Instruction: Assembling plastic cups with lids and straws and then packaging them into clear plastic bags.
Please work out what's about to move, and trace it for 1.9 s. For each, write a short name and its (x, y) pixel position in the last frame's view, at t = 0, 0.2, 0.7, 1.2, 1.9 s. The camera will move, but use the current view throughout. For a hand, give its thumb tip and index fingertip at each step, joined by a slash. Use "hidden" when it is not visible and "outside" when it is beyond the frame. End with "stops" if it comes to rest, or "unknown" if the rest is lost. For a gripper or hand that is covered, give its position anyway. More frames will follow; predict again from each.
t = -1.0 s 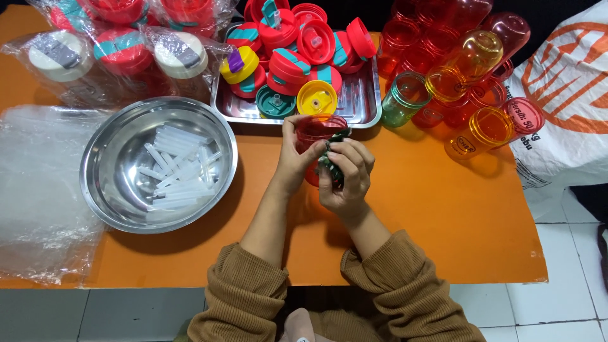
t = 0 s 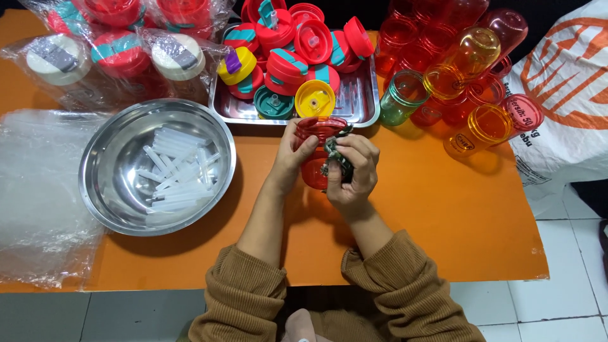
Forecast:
dark green patterned cloth: (338, 157) (342, 157) (359, 144) (337, 149) (338, 150)
left hand: (319, 138)/(317, 119) (309, 134)/(321, 114) (302, 134)/(321, 113) (319, 137)/(312, 111) (319, 140)/(318, 116)
right hand: (332, 160)/(337, 147) (336, 158)/(340, 146) (358, 147)/(366, 136) (329, 149)/(330, 143) (333, 157)/(332, 146)

